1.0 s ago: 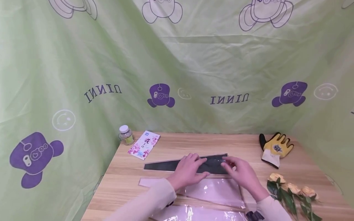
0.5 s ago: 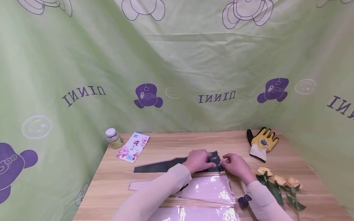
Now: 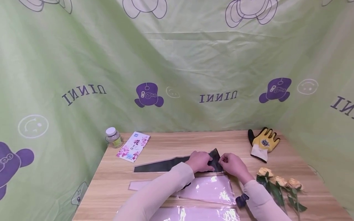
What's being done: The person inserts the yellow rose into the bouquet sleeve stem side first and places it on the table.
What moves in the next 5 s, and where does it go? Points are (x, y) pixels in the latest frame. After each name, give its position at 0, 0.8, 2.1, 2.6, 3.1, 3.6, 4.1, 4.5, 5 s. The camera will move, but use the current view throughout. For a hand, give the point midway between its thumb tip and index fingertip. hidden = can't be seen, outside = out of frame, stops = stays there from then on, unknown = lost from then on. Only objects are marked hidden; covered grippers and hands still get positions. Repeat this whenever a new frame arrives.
yellow rose: (269, 187) (269, 187) (267, 189) (259, 187) (254, 181) (252, 137) (253, 143) (242, 146) (235, 148)
left hand: (213, 168) (215, 157) (214, 158) (215, 158) (214, 158) (214, 157) (215, 157) stops
right hand: (221, 164) (216, 162) (269, 187) (261, 186) (252, 173) (263, 134) (264, 141) (250, 144) (241, 147)

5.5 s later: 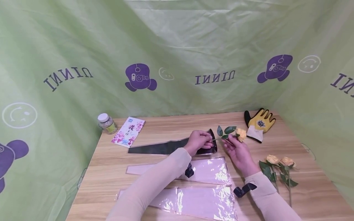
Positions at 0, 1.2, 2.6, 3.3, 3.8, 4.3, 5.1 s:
yellow rose: (224, 136) (216, 139) (209, 139) (205, 140) (201, 142) (199, 142) (194, 143)
right hand: (229, 136) (222, 140) (227, 137) (224, 137) (221, 141) stops

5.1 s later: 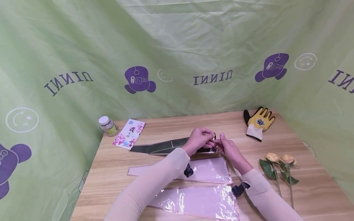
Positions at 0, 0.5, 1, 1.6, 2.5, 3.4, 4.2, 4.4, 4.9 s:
yellow rose: (194, 142) (191, 143) (191, 143) (187, 145) stops
left hand: (216, 136) (216, 135) (207, 134) (193, 142) (217, 173) (215, 182) (217, 161) (219, 163) (219, 165)
right hand: (219, 138) (217, 138) (216, 139) (213, 139) (231, 168) (226, 170) (222, 168) (221, 168) (248, 157)

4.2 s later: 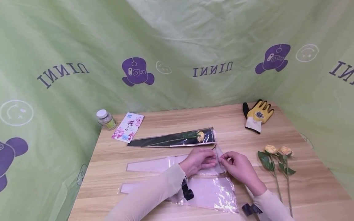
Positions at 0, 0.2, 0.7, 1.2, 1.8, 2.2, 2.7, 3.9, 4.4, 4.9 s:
yellow rose: (273, 163) (273, 163) (273, 163) (273, 163) (270, 165) (266, 144) (263, 135) (264, 138) (252, 143) (243, 144)
right hand: (221, 161) (220, 161) (247, 150) (276, 161) (272, 162) (269, 144) (272, 131) (270, 135) (258, 141) (250, 143)

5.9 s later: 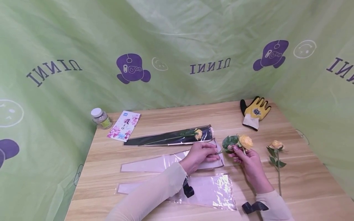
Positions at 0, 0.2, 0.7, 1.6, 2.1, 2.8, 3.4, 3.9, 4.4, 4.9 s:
yellow rose: (231, 147) (229, 148) (224, 150) (219, 150) (211, 153) (203, 156) (195, 157) (187, 155) stops
left hand: (218, 150) (219, 151) (220, 150) (217, 149) (217, 150) (220, 152) (220, 151) (217, 150) (210, 148) (207, 150)
right hand: (235, 147) (233, 149) (228, 152) (237, 151) (229, 155) (224, 154) (221, 155) (220, 152) (216, 151) (219, 151)

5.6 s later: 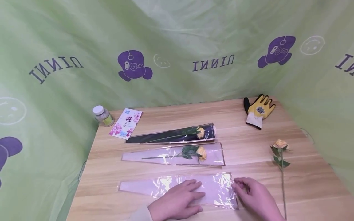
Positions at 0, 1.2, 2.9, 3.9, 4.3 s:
yellow rose: (281, 159) (281, 159) (281, 159) (280, 163) (282, 150)
left hand: (204, 203) (210, 188) (223, 181) stops
right hand: (233, 183) (225, 182) unknown

